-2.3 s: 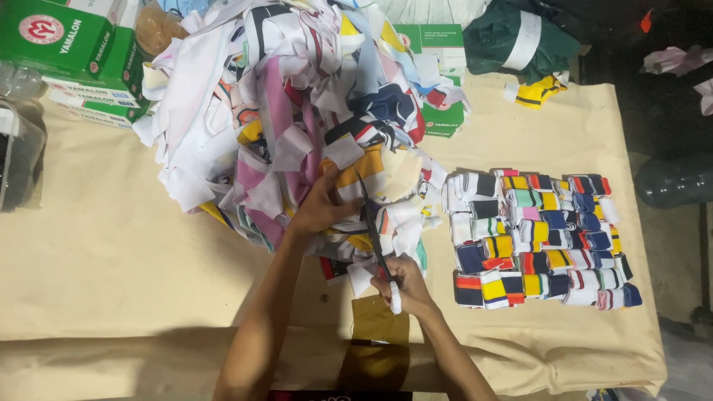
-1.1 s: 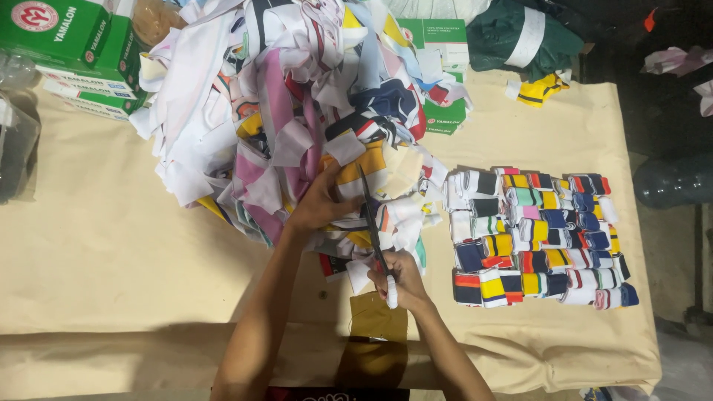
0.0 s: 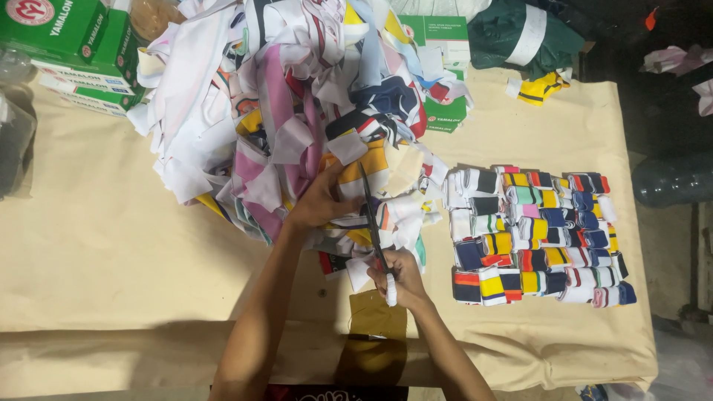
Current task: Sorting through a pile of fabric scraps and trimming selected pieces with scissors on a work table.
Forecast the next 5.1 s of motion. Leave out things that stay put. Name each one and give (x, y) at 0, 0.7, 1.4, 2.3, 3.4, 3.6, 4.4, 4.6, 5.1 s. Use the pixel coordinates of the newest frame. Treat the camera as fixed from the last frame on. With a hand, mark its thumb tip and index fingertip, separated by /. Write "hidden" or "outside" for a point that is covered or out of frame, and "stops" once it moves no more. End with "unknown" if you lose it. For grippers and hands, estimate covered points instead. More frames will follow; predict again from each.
left hand: (361, 208)/(365, 165) (359, 211)/(364, 161) (358, 188)/(361, 158) (361, 206)/(363, 164) (361, 207)/(366, 168) (361, 207)/(367, 168) (351, 171)/(314, 139) (353, 175)/(332, 160) (363, 187)/(355, 152)

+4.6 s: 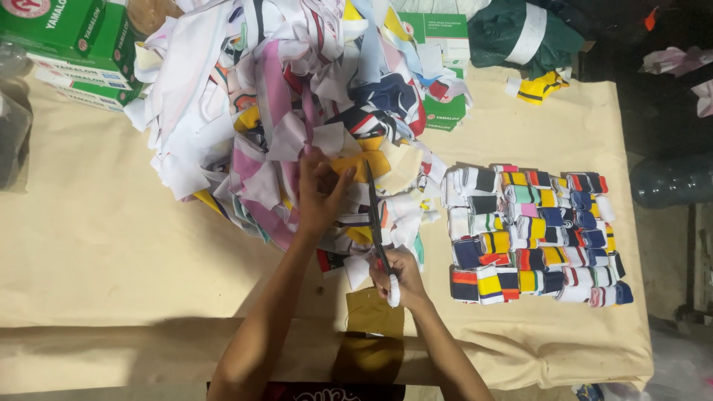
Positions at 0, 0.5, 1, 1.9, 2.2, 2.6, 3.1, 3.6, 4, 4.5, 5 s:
left hand: (352, 173)/(331, 158) (362, 186)/(355, 150) (362, 190)/(354, 147) (366, 196)/(360, 147) (365, 196)/(361, 147) (368, 196)/(363, 146) (368, 197)/(362, 146) (368, 201)/(363, 150) (369, 201)/(364, 151) (370, 201)/(363, 143) (371, 202)/(360, 140)

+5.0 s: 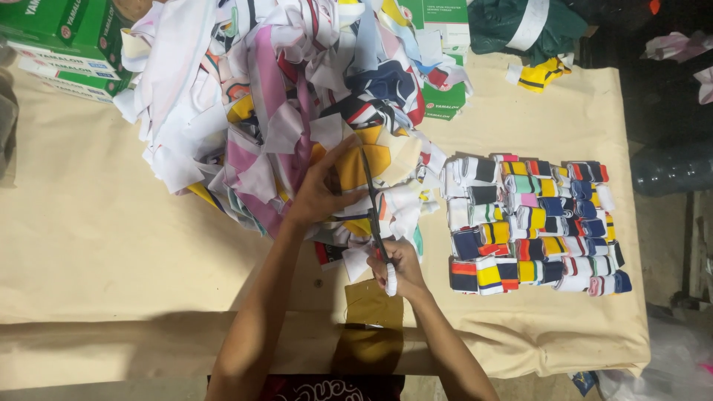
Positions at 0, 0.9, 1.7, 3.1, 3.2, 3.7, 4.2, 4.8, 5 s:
left hand: (367, 194)/(356, 131) (355, 168)/(358, 158) (358, 184)/(351, 139) (357, 193)/(354, 146) (357, 191)/(355, 145) (360, 193)/(357, 147) stops

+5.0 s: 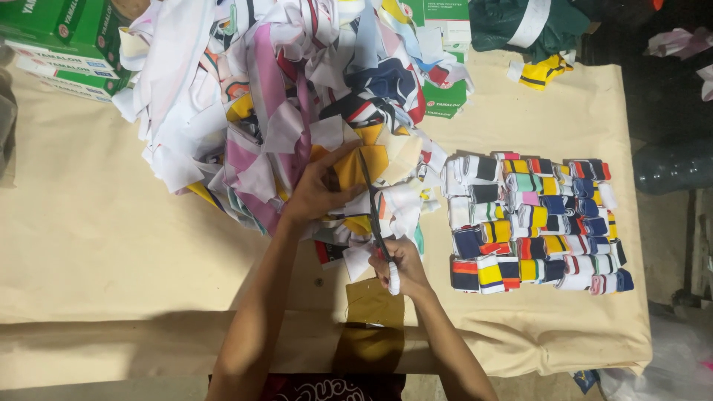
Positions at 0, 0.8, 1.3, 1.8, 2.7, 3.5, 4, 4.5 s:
mustard yellow fabric piece: (356, 165) (354, 162) (353, 163) (355, 164) (357, 148) stops
left hand: (362, 196)/(359, 147) (356, 173)/(344, 142) (358, 179)/(352, 142) (366, 192)/(365, 145) (365, 184)/(369, 115) (365, 181)/(372, 119) (365, 192)/(372, 121) (365, 194)/(373, 116)
right hand: (370, 261)/(378, 273) (370, 262)/(380, 275) (374, 266)/(383, 277) (377, 270)/(383, 280) (375, 274)/(381, 269) (371, 265)/(379, 261) (371, 265)/(378, 264) (366, 268)/(377, 263)

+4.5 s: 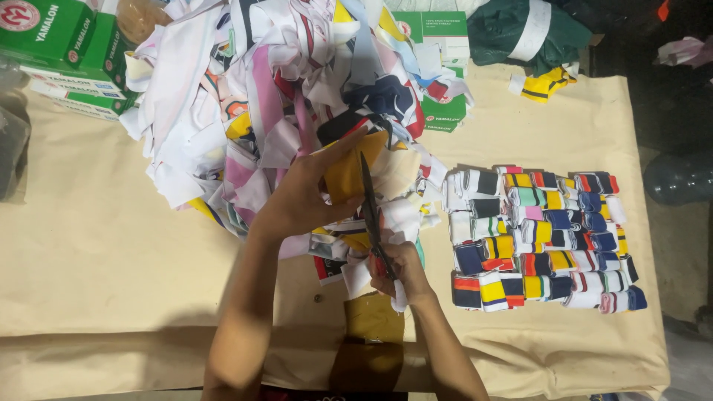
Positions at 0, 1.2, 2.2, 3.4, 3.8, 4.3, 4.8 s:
mustard yellow fabric piece: (351, 168) (362, 162) (368, 161) (370, 165) stops
left hand: (357, 209)/(364, 132) (374, 184)/(376, 135) (370, 194)/(370, 135) (378, 199)/(382, 135) (374, 206)/(384, 142) (378, 208)/(384, 135) (379, 209)/(386, 137)

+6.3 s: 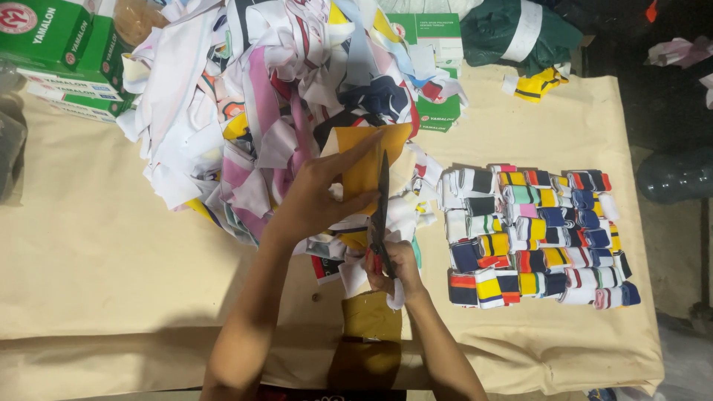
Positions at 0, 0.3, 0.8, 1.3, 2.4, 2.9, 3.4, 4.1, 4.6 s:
left hand: (374, 200)/(375, 141) (374, 200)/(375, 140) (376, 203)/(377, 141) (382, 206)/(383, 141) (384, 212)/(386, 144) (381, 213)/(383, 140) (383, 203)/(378, 127) (369, 203)/(374, 137) (373, 206)/(377, 141)
right hand: (358, 282)/(370, 275) (363, 284)/(371, 275) (363, 282)/(373, 276) (362, 284)/(370, 274) (358, 281)/(371, 273) (357, 278)/(372, 273) (357, 275)/(371, 274) (358, 291)/(366, 279) (363, 296)/(366, 279)

